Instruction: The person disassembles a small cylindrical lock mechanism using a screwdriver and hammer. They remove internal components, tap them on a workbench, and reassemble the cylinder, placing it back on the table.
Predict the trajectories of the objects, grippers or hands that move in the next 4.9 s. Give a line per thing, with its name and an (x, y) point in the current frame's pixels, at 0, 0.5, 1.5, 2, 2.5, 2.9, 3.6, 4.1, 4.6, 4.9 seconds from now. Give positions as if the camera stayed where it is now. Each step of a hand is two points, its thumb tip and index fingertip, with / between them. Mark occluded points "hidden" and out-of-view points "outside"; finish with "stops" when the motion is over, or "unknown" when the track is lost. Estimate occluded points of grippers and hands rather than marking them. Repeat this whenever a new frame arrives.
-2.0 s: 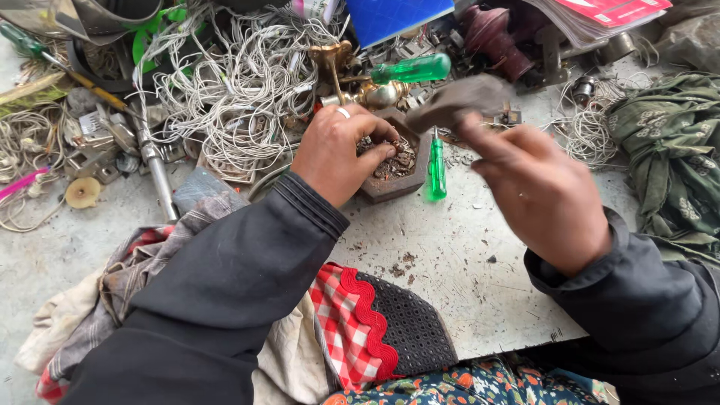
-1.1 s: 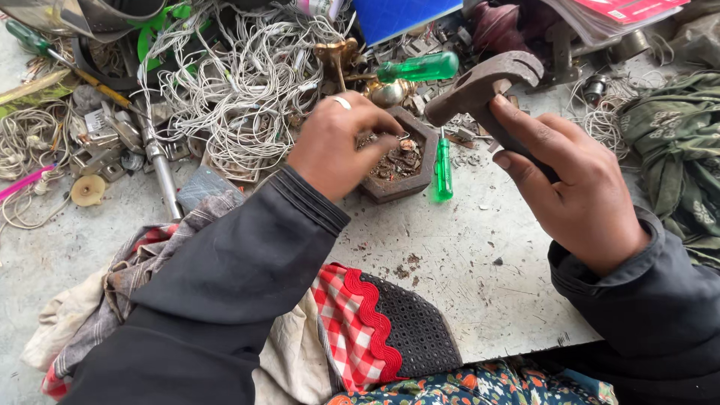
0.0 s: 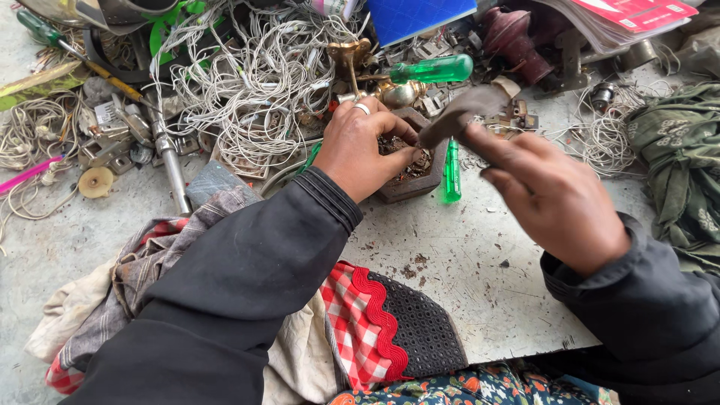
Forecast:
claw hammer: (461, 115) (483, 99) (482, 103) (457, 124) (452, 132) (475, 112) (481, 124) (481, 124) (490, 112) (470, 124)
left hand: (415, 154)/(408, 140) (419, 152)/(408, 140) (409, 153)/(396, 136) (400, 154)/(393, 141) (399, 160)/(399, 144) (405, 157)/(396, 149) (399, 143)/(407, 134) (392, 123)/(404, 116) (414, 167)/(409, 151) (407, 157)/(404, 142)
right hand: (493, 176)/(483, 120) (500, 160)/(492, 108) (494, 168)/(490, 108) (484, 184)/(472, 128) (480, 189)/(461, 135) (487, 179)/(478, 123) (504, 185)/(499, 131) (489, 189)/(470, 143) (505, 178)/(502, 120) (495, 185)/(485, 130)

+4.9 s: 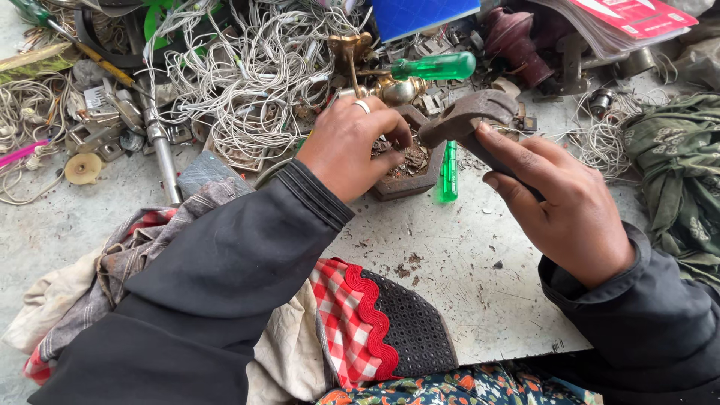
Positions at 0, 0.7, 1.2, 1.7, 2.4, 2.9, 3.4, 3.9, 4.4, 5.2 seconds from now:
claw hammer: (466, 121) (432, 147) (463, 114) (528, 69) (479, 115) (487, 119) stops
small round metal lock part: (414, 159) (414, 159) (414, 159) (404, 145) (441, 161) (463, 190) (476, 200) (473, 200) stops
left hand: (402, 154)/(399, 139) (390, 91)/(397, 77) (389, 90)/(396, 76) (394, 144)/(401, 136) (436, 170)/(437, 146) (454, 205)/(457, 181) (458, 210)/(470, 190) (460, 210)/(473, 186) (461, 205)/(474, 175) (455, 203)/(473, 182)
right hand: (488, 185)/(480, 129) (473, 193)/(456, 156) (484, 172)/(478, 126) (526, 130)/(536, 72) (497, 148)/(493, 116) (465, 200)/(471, 186) (475, 206)/(489, 198) (469, 207)/(488, 193) (473, 211)/(490, 187) (488, 202)/(491, 186)

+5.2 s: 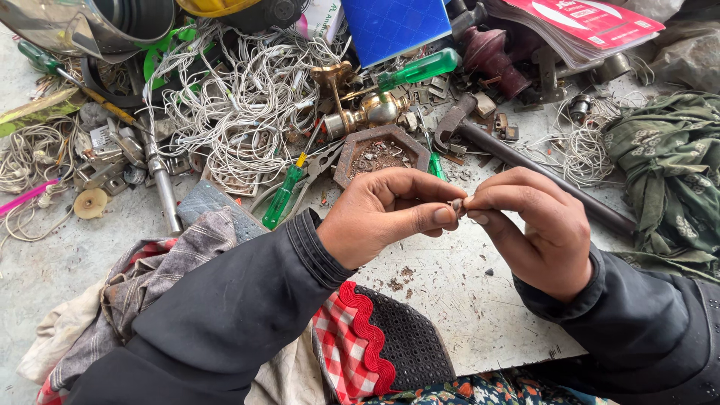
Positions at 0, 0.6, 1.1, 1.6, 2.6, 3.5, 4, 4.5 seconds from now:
small round metal lock part: (458, 207) (454, 212) (458, 217) (455, 208) (466, 229) (429, 167) (435, 163) (467, 195)
left hand: (442, 215)/(458, 194) (439, 215)/(449, 200) (445, 227)/(451, 212) (439, 217)/(445, 195) (454, 245)/(458, 221) (413, 182)/(422, 153) (423, 177)/(433, 148) (450, 213)/(463, 176)
right hand: (473, 212)/(474, 197) (471, 223)/(469, 208) (472, 225)/(474, 215) (474, 218)/(476, 204) (478, 225)/(489, 217) (502, 195)/(501, 182) (483, 183)/(475, 170) (480, 194)/(478, 176)

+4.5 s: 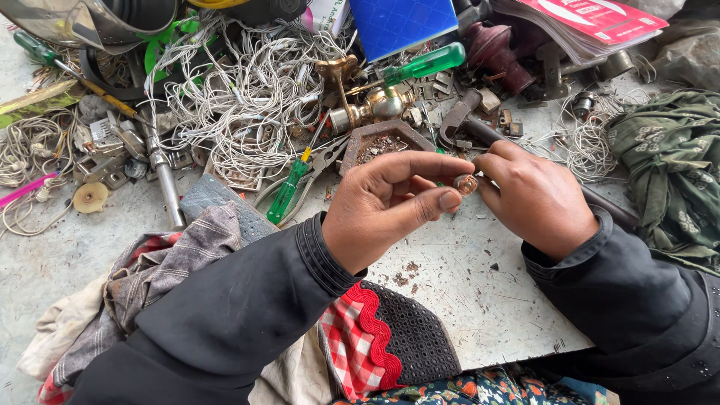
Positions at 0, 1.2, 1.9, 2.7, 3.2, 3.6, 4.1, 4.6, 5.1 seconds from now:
small round metal lock part: (466, 185) (464, 203) (459, 207) (467, 208) (467, 210) (467, 215) (464, 214) stops
left hand: (449, 203)/(462, 167) (450, 217)/(462, 196) (449, 219)/(468, 185) (451, 215)/(463, 197) (452, 217)/(465, 198) (453, 220)/(466, 203) (449, 215)/(463, 202) (453, 217)/(464, 194) (455, 218)/(463, 194)
right hand: (479, 187)/(477, 169) (478, 205)/(479, 188) (468, 220)/(475, 196) (477, 214)/(481, 198) (476, 216)/(476, 204) (482, 216)/(475, 211) (478, 217)/(473, 210) (479, 215)/(475, 207) (484, 214)/(482, 214)

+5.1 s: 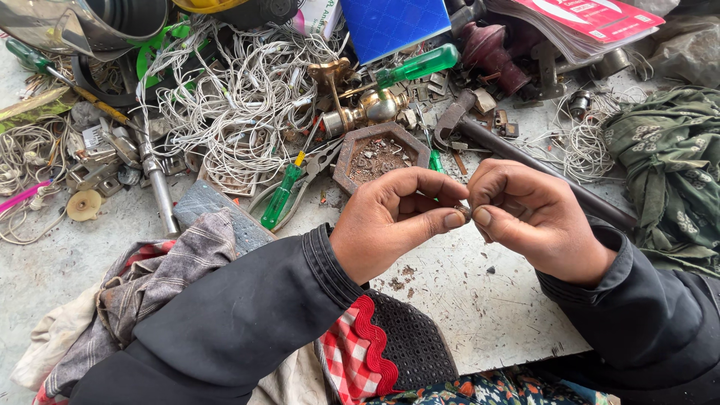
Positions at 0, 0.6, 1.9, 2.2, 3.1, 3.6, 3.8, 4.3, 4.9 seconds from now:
small round metal lock part: (464, 210) (462, 201) (465, 208) (466, 201) (458, 203) (453, 206) (451, 209) (454, 232) (471, 215)
left hand: (452, 220)/(460, 195) (440, 203)/(450, 190) (451, 217)/(456, 200) (448, 213)/(453, 198) (441, 211)/(448, 196) (439, 214)/(445, 196) (437, 217)/(443, 203) (444, 226)/(456, 211) (455, 225)/(461, 199)
right hand: (481, 215)/(480, 215) (470, 219)/(467, 189) (484, 213)/(471, 200) (484, 203)/(475, 185) (463, 218)/(469, 192) (458, 218)/(468, 198) (457, 224)/(465, 206) (462, 238)/(470, 225) (466, 225)/(484, 203)

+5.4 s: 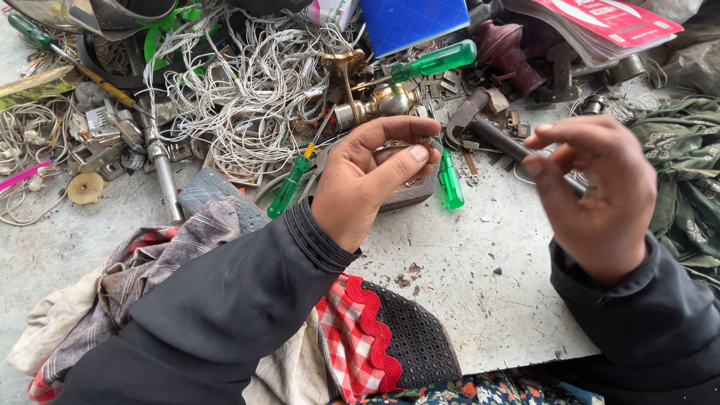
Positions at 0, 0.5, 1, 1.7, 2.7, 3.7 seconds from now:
claw hammer: (483, 127) (483, 127) (483, 127) (485, 127) (507, 124) (458, 138)
small round metal lock part: (433, 144) (442, 148) (454, 159) (409, 157) (420, 163) (412, 158)
left hand: (419, 155)/(433, 131) (431, 158)/(442, 134) (442, 173)/(453, 141) (403, 161)/(423, 142) (414, 165)/(423, 124) (402, 157)/(410, 118)
right hand: (529, 158)/(547, 131) (533, 133)/(531, 121) (501, 159)/(498, 137) (509, 161)/(510, 129) (518, 165)/(524, 121) (493, 172)/(480, 133)

